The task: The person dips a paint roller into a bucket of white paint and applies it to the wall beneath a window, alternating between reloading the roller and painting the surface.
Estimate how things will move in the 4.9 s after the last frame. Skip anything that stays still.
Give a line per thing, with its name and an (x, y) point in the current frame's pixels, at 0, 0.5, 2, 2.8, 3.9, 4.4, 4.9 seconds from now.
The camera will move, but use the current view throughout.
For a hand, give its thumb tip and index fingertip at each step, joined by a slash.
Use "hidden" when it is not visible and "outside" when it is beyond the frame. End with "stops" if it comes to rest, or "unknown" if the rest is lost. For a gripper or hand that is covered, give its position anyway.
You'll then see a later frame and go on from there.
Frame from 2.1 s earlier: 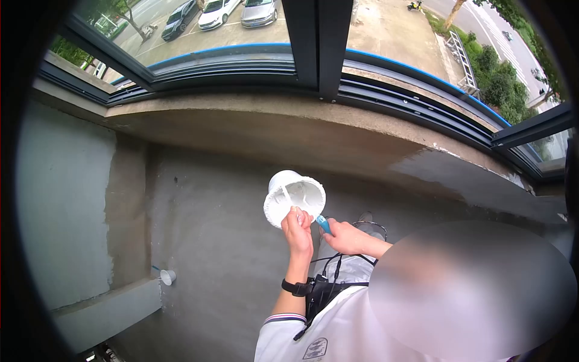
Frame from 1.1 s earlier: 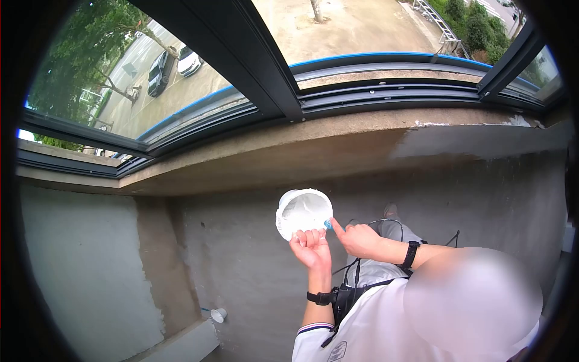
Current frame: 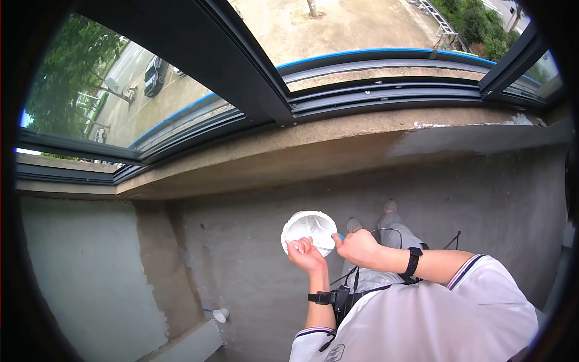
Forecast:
white paint bucket: (308, 233) (308, 228) (285, 228) (275, 257) (272, 254) (270, 250) (279, 243)
blue-handled paint roller: (333, 235) (340, 235) (441, 185) (411, 179) (438, 189) (441, 185) (464, 182)
left hand: (287, 242)/(300, 253) (279, 243)/(293, 254) (260, 233)/(267, 245) (254, 262)/(262, 273) (253, 255)/(261, 266) (249, 252)/(257, 263) (258, 246)/(265, 258)
right hand: (349, 249)/(338, 234) (362, 255)/(347, 237) (456, 218)/(457, 209) (429, 190)/(423, 196) (457, 216)/(457, 209) (458, 215)/(460, 203) (477, 223)/(480, 207)

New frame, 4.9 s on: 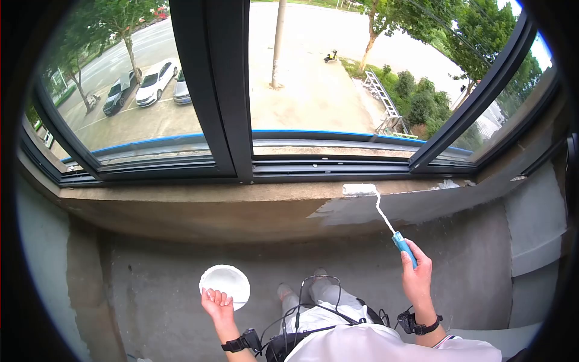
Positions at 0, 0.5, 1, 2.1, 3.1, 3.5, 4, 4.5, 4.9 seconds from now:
white paint bucket: (224, 287) (228, 282) (225, 290) (237, 277) (236, 281) (237, 285) (237, 292) (231, 287) (227, 297)
blue-handled paint roller: (391, 227) (360, 243) (370, 238) (368, 244) (344, 241) (359, 236) (337, 239) (359, 237) (359, 235)
left hand: (203, 288)/(210, 299) (207, 287)/(215, 299) (206, 289)/(215, 301) (215, 281)/(223, 293) (214, 286)/(222, 298) (217, 288)/(225, 298) (215, 295)/(223, 305) (209, 295)/(218, 307) (208, 300)/(216, 311)
right hand: (405, 253)/(406, 243) (375, 258)/(369, 253) (383, 262)/(381, 251) (378, 265)/(375, 257) (352, 248)/(346, 251) (372, 250)/(364, 253) (344, 247)/(338, 249) (373, 251)/(363, 249) (375, 250)/(364, 248)

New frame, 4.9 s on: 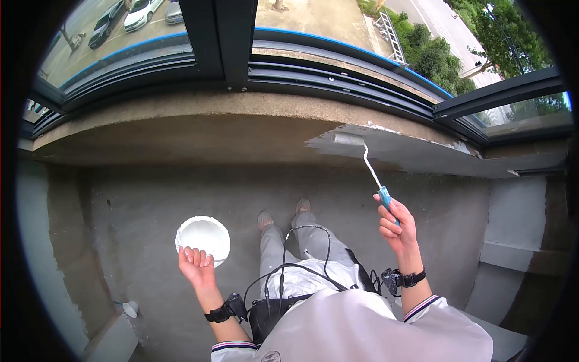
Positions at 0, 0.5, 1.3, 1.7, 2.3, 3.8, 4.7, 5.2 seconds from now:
white paint bucket: (203, 241) (206, 255) (245, 272) (239, 290) (237, 271) (146, 259) (181, 212) (155, 265)
blue-handled paint roller: (376, 179) (342, 178) (390, 182) (403, 188) (403, 188) (330, 175) (371, 181) (328, 174)
left hand: (180, 246)/(190, 261) (182, 267)/(195, 281) (202, 303)/(226, 320) (199, 306)/(223, 321) (192, 295)/(211, 314) (115, 273)/(120, 273) (131, 231)/(137, 259) (117, 271)/(124, 287)
right hand: (393, 203)/(380, 197) (348, 192)/(342, 190) (389, 200)/(387, 197) (404, 218)/(397, 207) (399, 216)/(395, 208) (325, 189)/(329, 187) (370, 209)/(366, 201) (324, 189)/(325, 188)

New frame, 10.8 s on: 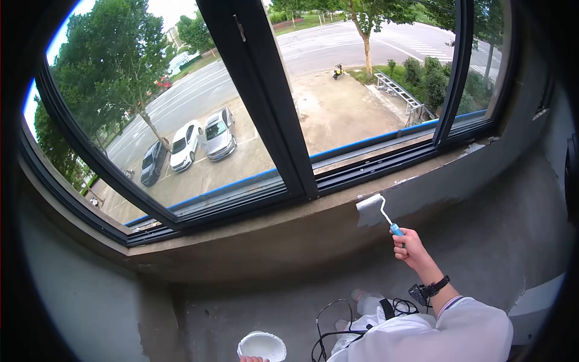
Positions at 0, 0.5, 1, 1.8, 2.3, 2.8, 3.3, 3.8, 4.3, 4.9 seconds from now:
white paint bucket: hidden (243, 322) (255, 292) (271, 276) (270, 279) (285, 285) (284, 281) (280, 281) (288, 291) (301, 285)
blue-handled paint roller: hidden (353, 244) (297, 266) (296, 291) (294, 290) (309, 283) (305, 289) (302, 290) (308, 292) (318, 282)

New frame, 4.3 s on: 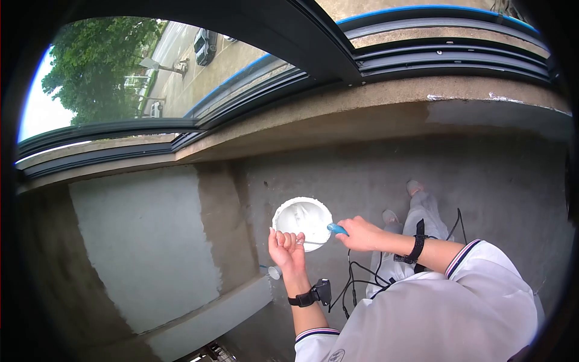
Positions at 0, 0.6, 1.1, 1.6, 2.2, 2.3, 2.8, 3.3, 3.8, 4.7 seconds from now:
white paint bucket: (302, 224) (320, 218) (325, 220) (330, 210) (336, 204) (334, 201) (318, 212) (308, 219) (324, 229) (324, 231)
blue-handled paint roller: (328, 226) (344, 215) (346, 215) (349, 219) (348, 214) (347, 209) (338, 225) (340, 241) (429, 196) (448, 164)
left hand: (271, 229)/(280, 245) (303, 234)/(302, 251) (315, 235)/(313, 252) (305, 227)/(311, 243) (306, 233)/(313, 245) (305, 232)/(313, 245) (291, 231)/(302, 244) (281, 228)/(289, 237) (298, 225)/(299, 230) (302, 233)/(302, 238)
right hand: (339, 235)/(344, 232) (359, 221)/(368, 220) (356, 218)/(366, 226) (353, 228)/(354, 238) (351, 215)/(346, 226) (352, 214)/(346, 225) (342, 230)/(341, 244) (351, 252)/(355, 264) (431, 221)/(427, 235) (456, 190)/(449, 203)

